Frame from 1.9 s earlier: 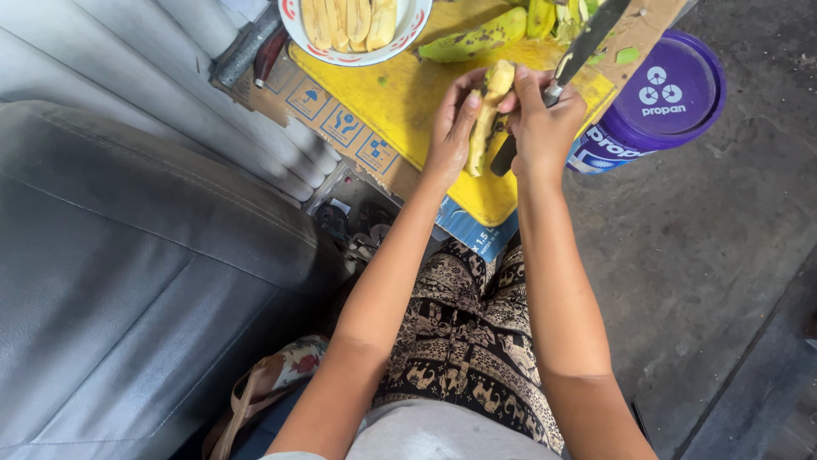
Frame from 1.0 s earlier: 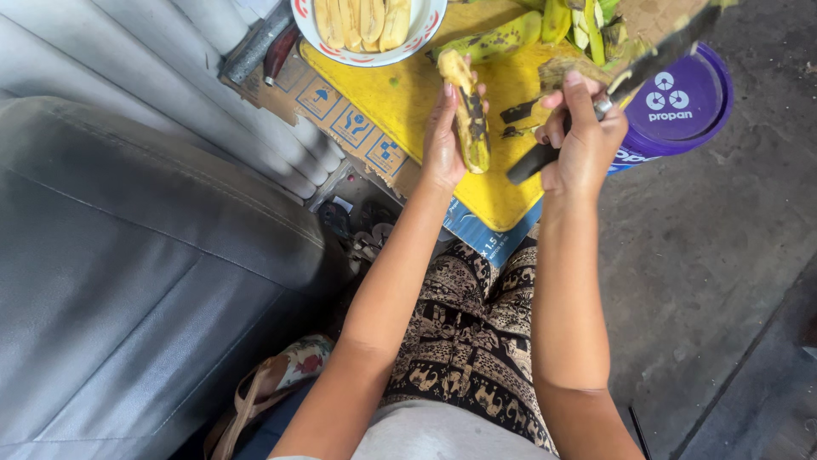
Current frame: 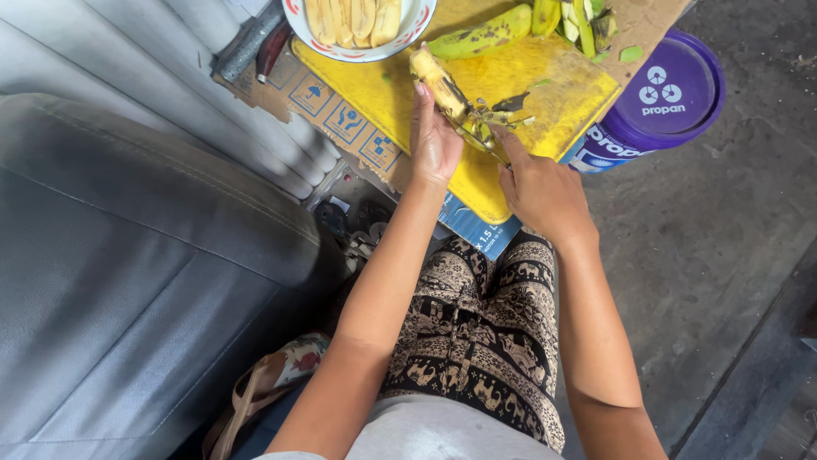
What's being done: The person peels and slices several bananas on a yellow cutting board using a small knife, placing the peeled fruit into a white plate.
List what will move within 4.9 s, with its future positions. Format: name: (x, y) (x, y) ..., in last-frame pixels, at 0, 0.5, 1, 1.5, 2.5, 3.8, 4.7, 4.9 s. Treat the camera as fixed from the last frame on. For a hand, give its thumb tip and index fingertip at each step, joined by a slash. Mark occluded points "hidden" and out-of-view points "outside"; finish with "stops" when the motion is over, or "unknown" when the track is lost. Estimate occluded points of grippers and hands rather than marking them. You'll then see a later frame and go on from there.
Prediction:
black-handled knife: (488, 148) (497, 144) (495, 135) (497, 118) (490, 129) (475, 143) (493, 118) (495, 108)
pale yellow banana: (449, 97) (453, 104) (452, 105) (456, 103) (454, 105) (435, 108) (450, 111) (452, 111)
narrow spotted banana peel strip: hidden hidden hidden hidden hidden (450, 109) (479, 118) (480, 111)
left hand: (415, 91)/(429, 62) (418, 90)/(437, 65) (414, 88)/(428, 53) (416, 87)/(428, 55) (422, 87)/(442, 60) (402, 91)/(426, 61) (419, 87)/(448, 62) (419, 86)/(449, 60)
right hand: (502, 170)/(500, 124) (510, 170)/(503, 134) (510, 166)/(505, 125) (515, 153)/(514, 113) (502, 159)/(496, 116) (488, 165)/(481, 124) (524, 149)/(504, 106) (525, 142)/(509, 98)

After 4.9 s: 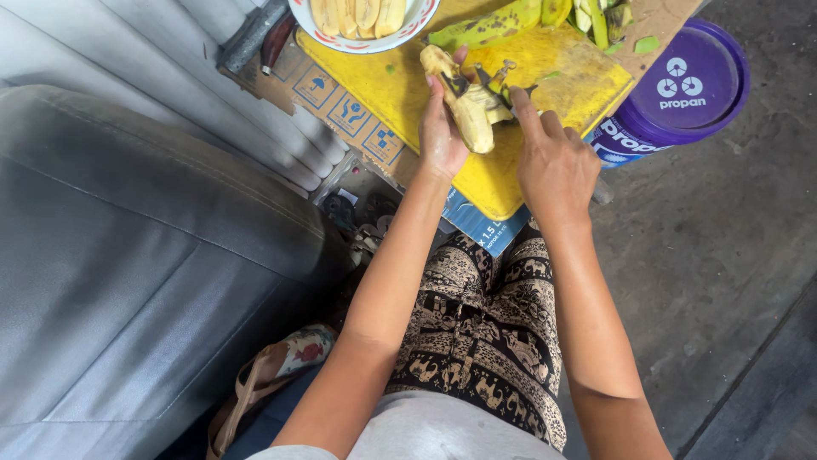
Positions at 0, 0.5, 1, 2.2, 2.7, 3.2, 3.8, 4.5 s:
black-handled knife: (506, 98) (518, 74) (558, 32) (499, 112) (501, 98) (507, 107) (500, 109) (499, 107)
pale yellow banana: (462, 101) (466, 103) (488, 108) (484, 96) stops
narrow spotted banana peel strip: (490, 101) (499, 84) (530, 61) (525, 54) stops
left hand: (428, 75)/(460, 49) (428, 76)/(460, 45) (452, 76)/(495, 48) (469, 98)/(467, 59) (466, 91)/(470, 59) (466, 91)/(464, 54) (467, 94)/(464, 60) (465, 94)/(469, 63)
right hand: (536, 134)/(520, 88) (550, 116)/(536, 61) (590, 75)/(581, 29) (505, 128)/(508, 79) (514, 123)/(509, 77) (517, 129)/(518, 79) (513, 125)/(506, 82) (511, 127)/(510, 73)

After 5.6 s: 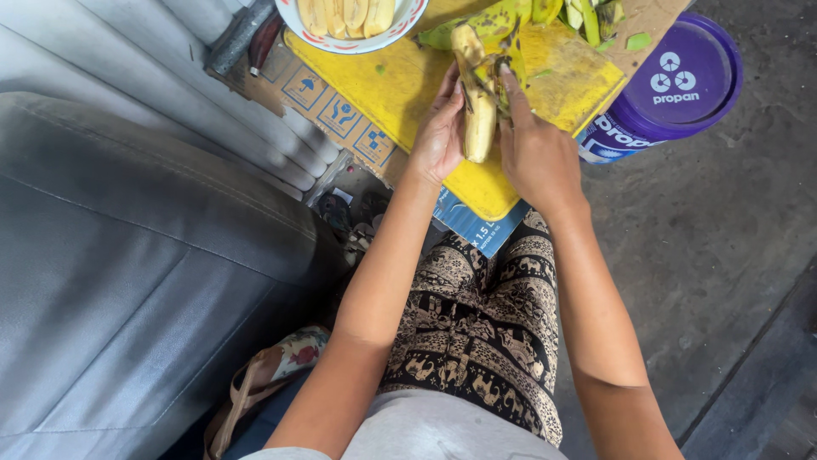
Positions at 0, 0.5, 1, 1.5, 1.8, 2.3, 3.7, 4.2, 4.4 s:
black-handled knife: (497, 102) (500, 95) (514, 89) (496, 108) (498, 102) (525, 90) (543, 96) (501, 140) (495, 138)
pale yellow banana: (477, 93) (480, 95) (480, 92) (475, 93) (479, 94) (484, 95) (455, 104) (461, 91) (457, 92)
left hand: (462, 92)/(465, 58) (463, 93)/(469, 63) (462, 92)/(465, 58) (459, 92)/(461, 62) (462, 94)/(466, 63) (466, 93)/(476, 61) (434, 71)/(465, 48) (416, 57)/(455, 54) (412, 61)/(453, 63)
right hand: (506, 129)/(512, 71) (504, 121)/(508, 71) (516, 122)/(532, 57) (499, 130)/(508, 75) (505, 124)/(507, 69) (523, 116)/(531, 64) (508, 123)/(547, 110) (495, 153)/(508, 108) (494, 151)/(509, 105)

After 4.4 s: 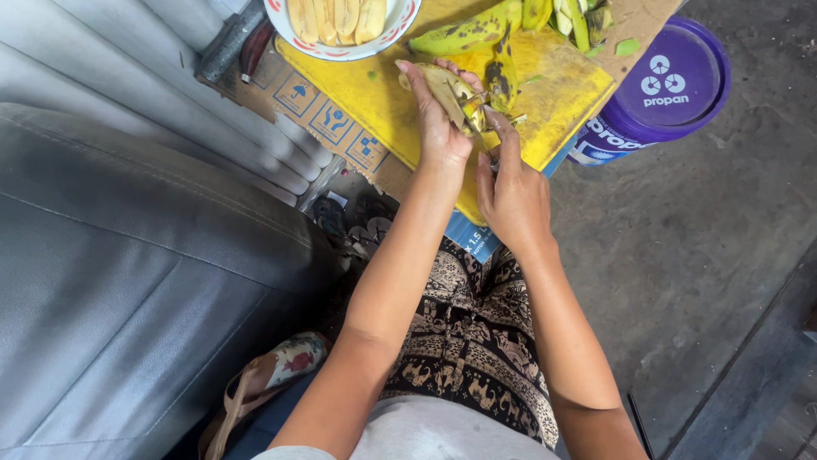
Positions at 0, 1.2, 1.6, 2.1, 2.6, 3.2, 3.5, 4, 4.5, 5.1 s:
black-handled knife: (483, 143) (493, 137) (495, 131) (497, 147) (469, 142) (512, 100) (542, 59) (607, 12) (539, 79) (468, 124)
pale yellow banana: (446, 97) (458, 99) (458, 98) (452, 107) (459, 102) (455, 127) (454, 132) (448, 132) (455, 124) (454, 114)
wide pale banana peel piece: hidden hidden hidden hidden (459, 94) (486, 102) (505, 76) (537, 29) (573, 58) (557, 40)
left hand: (400, 66)/(441, 67) (414, 66)/(455, 73) (421, 60)/(458, 63) (432, 57)/(463, 69) (445, 56)/(476, 63) (457, 79)/(478, 103) (452, 88)/(481, 110) (436, 100)/(481, 108) (443, 104)/(465, 89) (439, 103)/(448, 72)
right hand: (482, 156)/(496, 111) (490, 152)/(500, 108) (495, 145)/(499, 103) (492, 155)/(498, 104) (489, 152)/(478, 129) (522, 123)/(527, 95) (551, 84)/(558, 56) (604, 38)/(627, 2) (534, 93)/(562, 42) (475, 145)/(478, 93)

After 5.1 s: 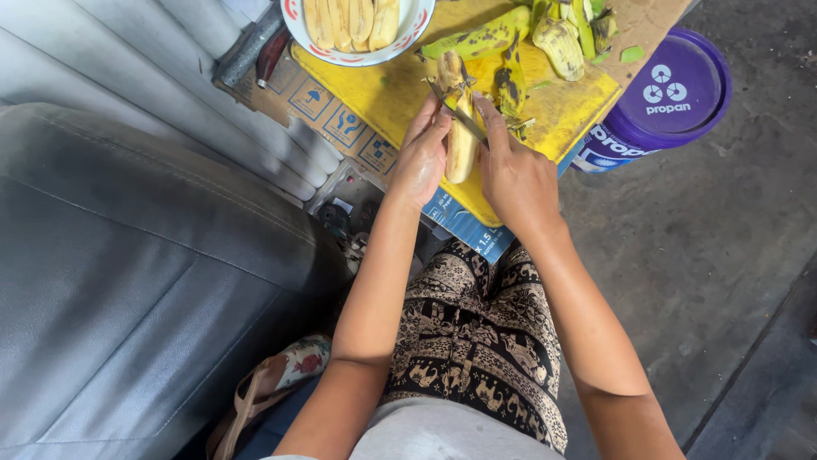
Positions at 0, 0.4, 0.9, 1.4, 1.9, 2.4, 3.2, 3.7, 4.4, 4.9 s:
black-handled knife: (475, 128) (484, 114) (484, 125) (490, 104) (510, 111) (531, 105) (550, 111) (537, 111) (518, 115) (523, 113)
pale yellow banana: (460, 119) (464, 122) (464, 124) (466, 125) (467, 124) (443, 134) (444, 135) (444, 120) (450, 109) (463, 114)
left hand: (445, 108)/(453, 79) (446, 107)/(457, 78) (449, 108)/(462, 80) (451, 112)/(463, 82) (457, 117)/(460, 85) (431, 106)/(474, 87) (466, 119)/(461, 96) (479, 130)/(438, 82) (463, 154)/(438, 107) (472, 169)/(452, 115)
right hand: (482, 148)/(484, 98) (490, 143)/(492, 95) (491, 144)/(501, 80) (495, 133)/(498, 80) (470, 124)/(499, 102) (523, 117)/(548, 79) (547, 130)/(556, 62) (526, 133)/(542, 93) (519, 139)/(529, 115) (526, 146)/(528, 104)

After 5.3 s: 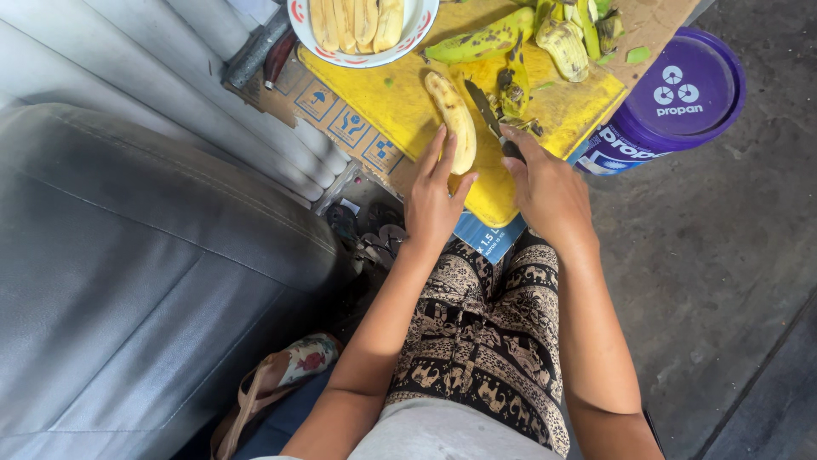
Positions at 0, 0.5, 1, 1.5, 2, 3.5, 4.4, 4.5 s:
black-handled knife: (499, 133) (522, 130) (512, 135) (511, 134) (488, 127) (527, 154) (516, 157) (517, 155)
pale yellow banana: (458, 120) (439, 119) (426, 116) (446, 120) (445, 118) (445, 125) stops
left hand: (475, 175)/(453, 131) (415, 169)/(414, 131) (383, 145)/(381, 104) (450, 171)/(433, 141) (442, 171)/(440, 143) (434, 141)/(427, 102) (442, 137)/(444, 114) (441, 136)/(444, 115)
right hand: (507, 160)/(507, 126) (528, 151)/(533, 121) (523, 160)/(531, 130) (519, 159)/(526, 125) (500, 149)/(503, 122) (545, 176)/(538, 159) (539, 174)/(527, 158) (540, 171)/(528, 154)

